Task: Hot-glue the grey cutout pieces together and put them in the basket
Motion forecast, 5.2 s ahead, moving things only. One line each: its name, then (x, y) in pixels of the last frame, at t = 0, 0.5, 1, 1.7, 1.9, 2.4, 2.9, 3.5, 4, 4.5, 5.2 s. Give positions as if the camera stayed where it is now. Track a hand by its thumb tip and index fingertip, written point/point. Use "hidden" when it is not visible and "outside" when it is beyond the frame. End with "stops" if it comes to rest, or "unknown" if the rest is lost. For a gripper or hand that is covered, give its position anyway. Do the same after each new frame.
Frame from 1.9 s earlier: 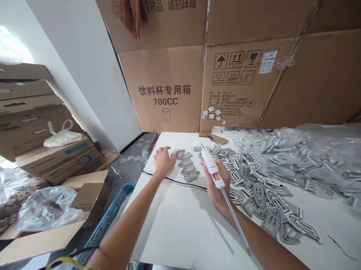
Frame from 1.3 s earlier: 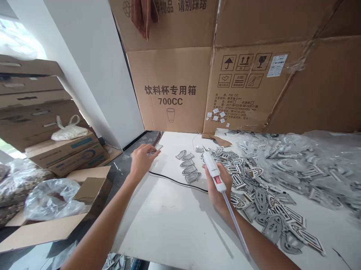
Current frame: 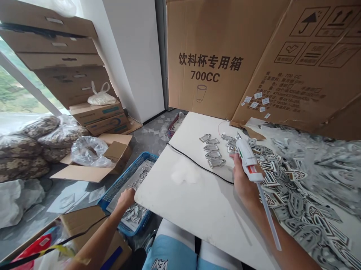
white hot glue gun: hidden hidden (271, 157) (283, 153) (278, 150) (245, 150) (254, 149) (246, 147) (243, 149) (244, 150) (246, 150)
grey cutout piece: hidden hidden (243, 187) (247, 186) (251, 182) (233, 151) (241, 148) (235, 147) (230, 148) (231, 146) (225, 136)

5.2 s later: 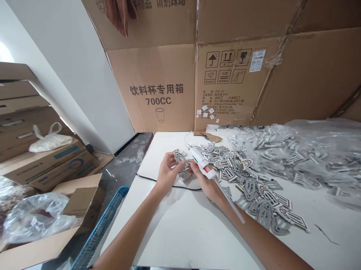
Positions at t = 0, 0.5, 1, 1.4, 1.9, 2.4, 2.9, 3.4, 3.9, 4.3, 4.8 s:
white hot glue gun: (202, 163) (192, 167) (193, 167) (194, 168) (194, 168) (195, 167) (193, 170) stops
grey cutout piece: (180, 157) (175, 154) (177, 154) (177, 154) (178, 154) (175, 153) (165, 155) (170, 156) stops
left hand: (185, 161)/(178, 156) (179, 157)/(173, 151) (181, 159)/(176, 153) (181, 159)/(177, 154) (182, 159)/(178, 153) (175, 157)/(176, 153) (173, 154)/(166, 149) (177, 156)/(173, 152) (178, 156)/(174, 152) (178, 156)/(174, 153) (176, 158)/(176, 155)
right hand: (192, 163)/(188, 162) (186, 170)/(193, 177) (187, 169)/(192, 176) (188, 169)/(193, 178) (188, 169)/(195, 179) (187, 168)/(193, 176) (188, 170)/(196, 179) (191, 177)/(193, 180) (193, 176)/(195, 181) (193, 176)/(194, 181) (191, 175)/(192, 181)

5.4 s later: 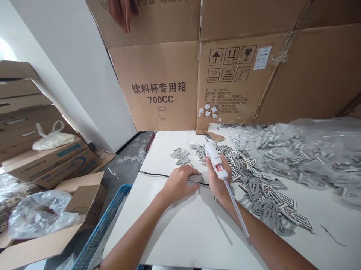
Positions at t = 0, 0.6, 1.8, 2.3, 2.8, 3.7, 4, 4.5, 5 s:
white hot glue gun: (215, 159) (211, 165) (212, 163) (212, 167) (227, 162) (211, 157) (209, 158) (216, 156) (206, 161)
grey cutout piece: (195, 178) (195, 178) (189, 173) (189, 173) (189, 173) hidden hidden hidden hidden
left hand: (196, 183)/(200, 176) (203, 185)/(199, 178) (150, 146)/(146, 146) unknown
right hand: (209, 158)/(208, 163) (205, 163)/(203, 166) (206, 161)/(203, 163) (204, 165)/(202, 168) (215, 156)/(210, 162) (202, 156)/(199, 166) (200, 159)/(199, 163) (207, 156)/(206, 159) (199, 161)/(201, 167)

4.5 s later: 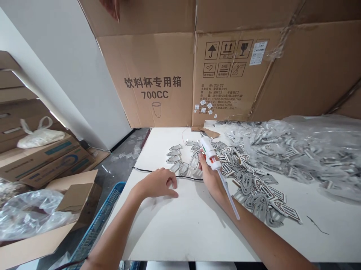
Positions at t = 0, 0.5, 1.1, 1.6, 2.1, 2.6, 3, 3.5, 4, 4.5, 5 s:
white hot glue gun: (210, 152) (200, 158) (198, 160) (200, 158) (188, 167) (189, 168) (190, 168) (190, 168) (195, 164) (198, 163) (192, 167)
grey cutout piece: (195, 164) (188, 166) (185, 166) (178, 157) (171, 151) (172, 152) (173, 152) (173, 152) (170, 151) (169, 152) (165, 153)
left hand: (176, 196)/(174, 191) (187, 168)/(183, 166) (187, 167)/(181, 169) (182, 158)/(179, 163) (174, 153)/(171, 156) (175, 154)/(172, 158) (176, 154)/(173, 159) (176, 154)/(173, 159) (174, 153)/(171, 156) (174, 153)/(172, 154) (172, 153)/(168, 152)
right hand: (201, 152)/(200, 156) (193, 158)/(195, 164) (190, 161)/(191, 162) (190, 159)/(189, 162) (181, 169)/(186, 177) (182, 167)/(184, 177) (183, 169)/(187, 181) (183, 169)/(187, 180) (185, 165)/(186, 174) (187, 163)/(186, 172) (183, 169)/(186, 177)

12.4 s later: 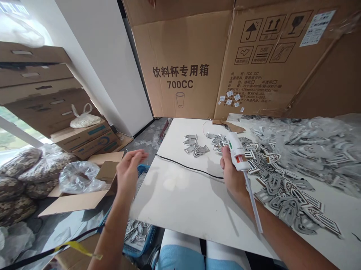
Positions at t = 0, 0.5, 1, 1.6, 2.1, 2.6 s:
white hot glue gun: hidden (253, 149) (240, 146) (227, 147) stops
grey cutout piece: hidden (219, 155) (215, 147) (208, 153) stops
left hand: (141, 153)/(144, 153) (220, 161)/(221, 157) (212, 148)/(210, 152) (188, 156)/(182, 156) (184, 158)/(177, 159) (190, 149)/(187, 151)

